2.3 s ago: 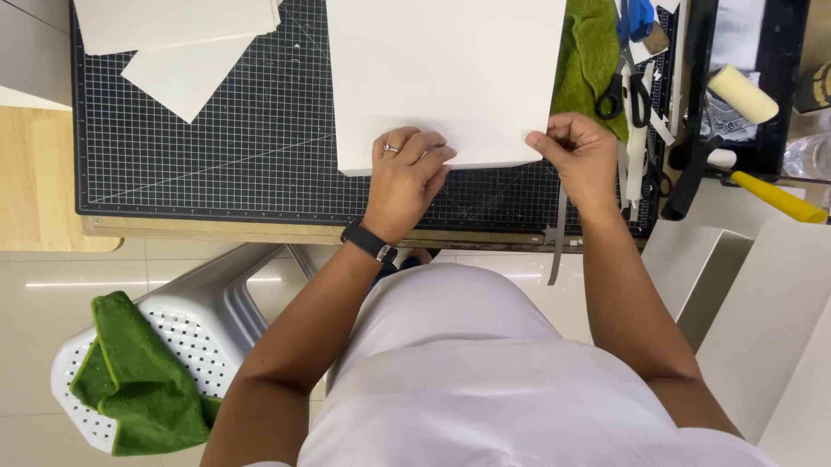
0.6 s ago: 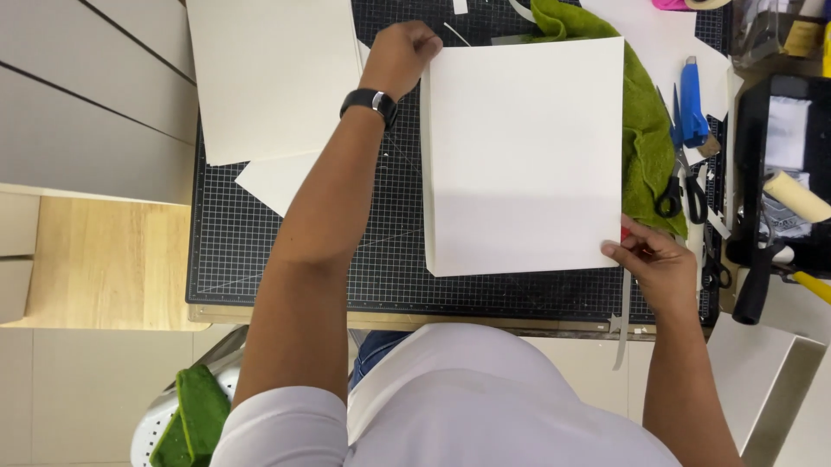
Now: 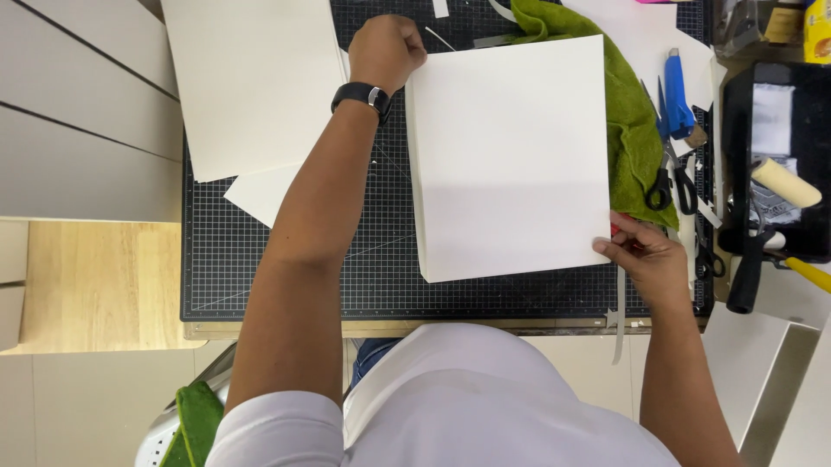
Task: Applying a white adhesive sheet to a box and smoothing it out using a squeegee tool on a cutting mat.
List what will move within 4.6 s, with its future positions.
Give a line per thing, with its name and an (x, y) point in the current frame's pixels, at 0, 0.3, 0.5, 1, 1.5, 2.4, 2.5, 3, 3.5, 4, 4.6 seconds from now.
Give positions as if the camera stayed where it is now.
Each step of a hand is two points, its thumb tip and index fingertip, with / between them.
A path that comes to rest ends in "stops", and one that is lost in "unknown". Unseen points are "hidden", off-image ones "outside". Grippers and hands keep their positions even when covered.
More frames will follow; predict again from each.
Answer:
red plastic squeegee: (617, 231) (617, 231) (617, 231) (617, 231) (639, 228) (626, 230) (653, 228) (575, 233) (577, 220) (441, 212) (502, 140)
left hand: (409, 55)/(418, 60) (399, 44)/(417, 15) (513, 99)/(520, 54) (594, 88)/(572, 40) (631, 201)/(621, 153) (559, 228)/(584, 185) (524, 163)/(532, 115) (505, 186)/(520, 144) (489, 170)/(501, 126) (468, 136)/(476, 93) (464, 90)/(467, 42)
right hand: (599, 248)/(612, 216) (602, 247)/(617, 209) (603, 247)/(615, 214) (624, 244)/(624, 219) (640, 238)/(657, 220) (623, 238)/(640, 225) (651, 236)/(669, 221) (579, 252)/(578, 228) (588, 223)/(579, 226) (458, 225)/(441, 204) (512, 165)/(516, 149)

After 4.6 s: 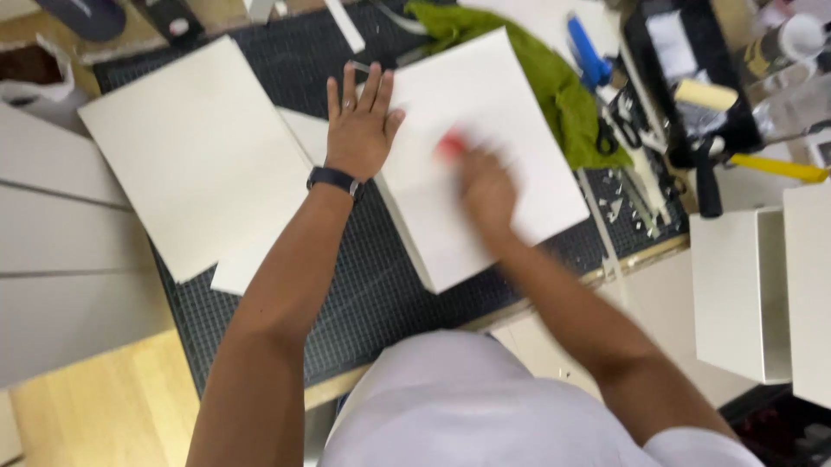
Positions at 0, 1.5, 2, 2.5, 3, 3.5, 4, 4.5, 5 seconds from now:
red plastic squeegee: (452, 145) (374, 77) (464, 28) (371, 161) (350, 134) (346, 123) (420, 292) (389, 188) (432, 270)
left hand: (403, 113)/(390, 72) (469, 236)/(464, 193) (473, 235)/(465, 181) (485, 263)/(474, 212) (508, 262)/(483, 209) (548, 280)/(521, 232) (564, 286)/(531, 245) (576, 287)/(536, 238) (575, 285)/(530, 237)
right hand: (469, 164)/(468, 149) (394, 91)/(381, 65) (467, 43)/(482, 16) (390, 171)/(369, 153) (367, 139)/(360, 129) (364, 124)/(341, 108) (424, 283)/(411, 288) (400, 188)/(385, 178) (428, 278)/(444, 243)

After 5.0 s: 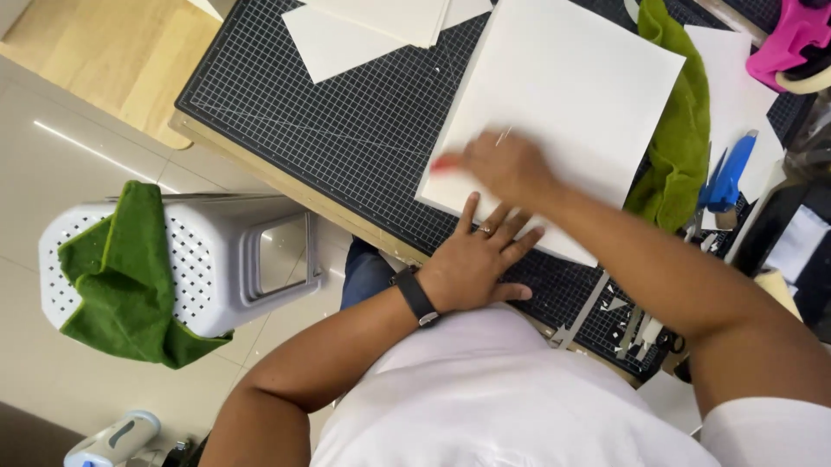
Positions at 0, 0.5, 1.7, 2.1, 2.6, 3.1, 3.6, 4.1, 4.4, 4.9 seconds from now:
red plastic squeegee: (445, 165) (524, 37) (546, 37) (556, 66) (490, 168) (630, 75) (678, 39) (652, 31) (587, 2) (580, 203)
left hand: (531, 296)/(539, 230) (530, 295)/(541, 229) (532, 297)/(538, 238) (528, 297)/(547, 231) (530, 294)/(535, 235) (527, 297)/(545, 235) (537, 211)/(553, 151) (535, 221)/(553, 161) (532, 220)/(551, 162) (582, 109)/(586, 55)
right hand: (434, 171)/(475, 160) (543, 52)/(535, 34) (554, 54)/(557, 53) (581, 92)/(551, 63) (508, 170)/(492, 158) (646, 102)/(635, 100) (674, 58)/(709, 25) (652, 53)/(675, 25) (599, 28)/(605, 1) (590, 215)/(586, 196)

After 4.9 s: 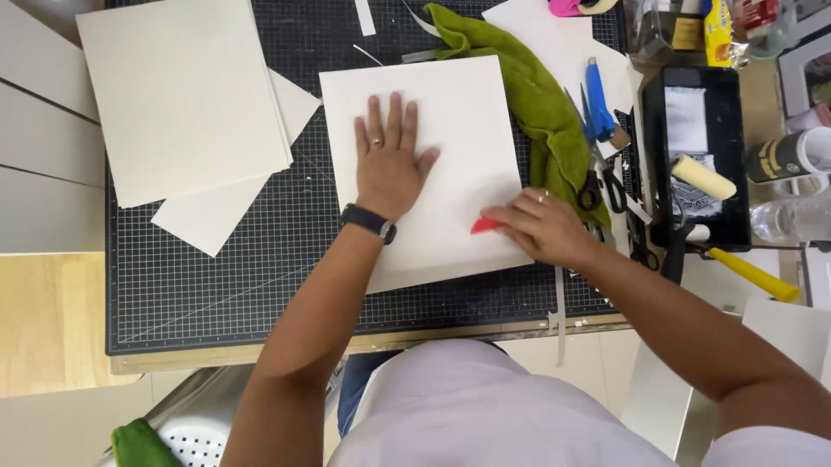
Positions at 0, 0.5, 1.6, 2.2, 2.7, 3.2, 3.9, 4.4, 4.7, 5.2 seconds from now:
red plastic squeegee: (486, 224) (507, 192) (459, 80) (428, 256) (422, 230) (438, 78) (484, 246) (501, 213) (498, 174) (493, 188)
left hand: (438, 150)/(413, 106) (468, 176)/(452, 130) (439, 187)/(430, 141) (398, 160)/(377, 117) (387, 157)/(365, 116) (387, 156)/(367, 115) (390, 157)/(372, 117) (446, 183)/(432, 142) (445, 190)/(433, 147) (448, 194)/(433, 150)
right hand: (500, 228)/(486, 217) (516, 199)/(500, 187) (479, 88)/(464, 69) (447, 244)/(419, 251) (436, 211)/(408, 218) (475, 86)/(443, 71) (501, 233)/(478, 243) (504, 195)/(496, 185) (506, 180)/(502, 168) (510, 189)/(492, 188)

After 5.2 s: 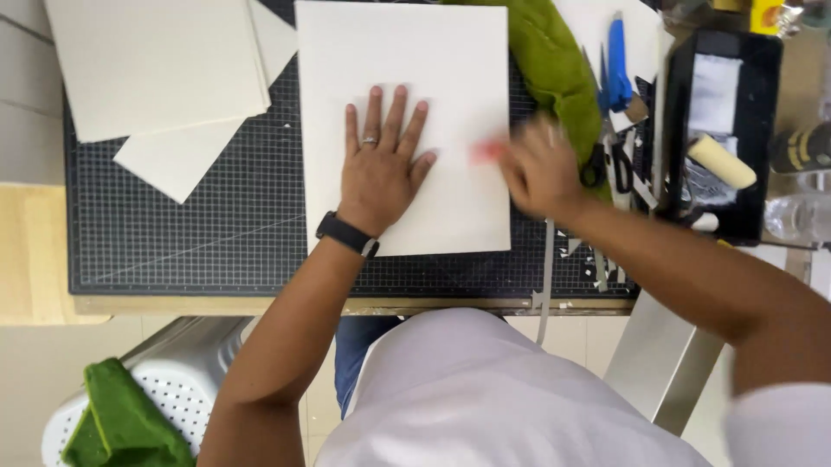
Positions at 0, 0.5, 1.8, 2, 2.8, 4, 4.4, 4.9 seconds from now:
white box covered with adhesive sheet: (405, 127) (405, 127) (405, 127) (405, 127) (405, 127) (405, 127) (406, 132) (330, 173)
red plastic squeegee: (488, 152) (410, 231) (371, 68) (345, 254) (322, 203) (283, 91) outside (463, 184)
left hand: (437, 155)/(425, 102) (370, 137)/(352, 85) (332, 114)/(312, 67) (328, 114)/(308, 69) (457, 282)/(445, 227) (449, 286)/(444, 225) (341, 256)/(317, 182) (383, 174)/(363, 119)
right hand: (507, 155)/(486, 151) (434, 222)/(400, 227) (403, 67)/(371, 62) (372, 207)/(344, 212) (343, 190)/(321, 193) (321, 91)/(305, 90) outside (468, 191)/(452, 172)

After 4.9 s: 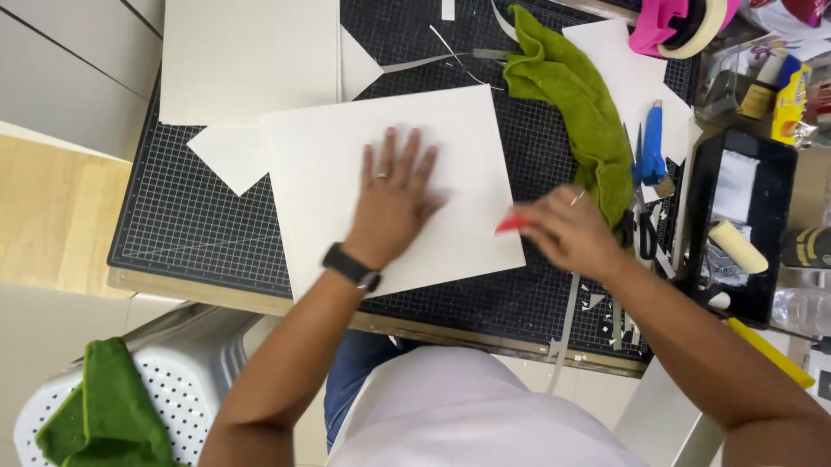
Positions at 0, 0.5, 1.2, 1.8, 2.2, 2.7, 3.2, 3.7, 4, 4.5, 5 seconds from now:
white box covered with adhesive sheet: (392, 192) (394, 190) (394, 190) (394, 190) (394, 190) (394, 190) (391, 189) (330, 180) stops
red plastic squeegee: (514, 223) (501, 192) (511, 164) (524, 256) (518, 241) (478, 269) (529, 245) (467, 277) (459, 273) (431, 267) (439, 176)
left hand: (444, 201)/(437, 149) (469, 208)/(458, 153) (471, 212)/(466, 158) (470, 210)/(464, 156) (471, 211)/(465, 157) (465, 206)/(460, 156) (407, 214)/(410, 164) (319, 183)/(294, 126) (279, 186)/(201, 124) (297, 200)/(202, 125) (298, 203)/(204, 125)
right hand: (518, 231)/(506, 211) (507, 195)/(493, 192) (517, 170)/(516, 155) (534, 255)/(525, 253) (528, 241)/(522, 235) (495, 271)/(484, 265) (529, 255)/(544, 238) (456, 279)/(482, 258) (449, 275)/(460, 254) (439, 261)/(436, 253) (449, 181)/(440, 176)

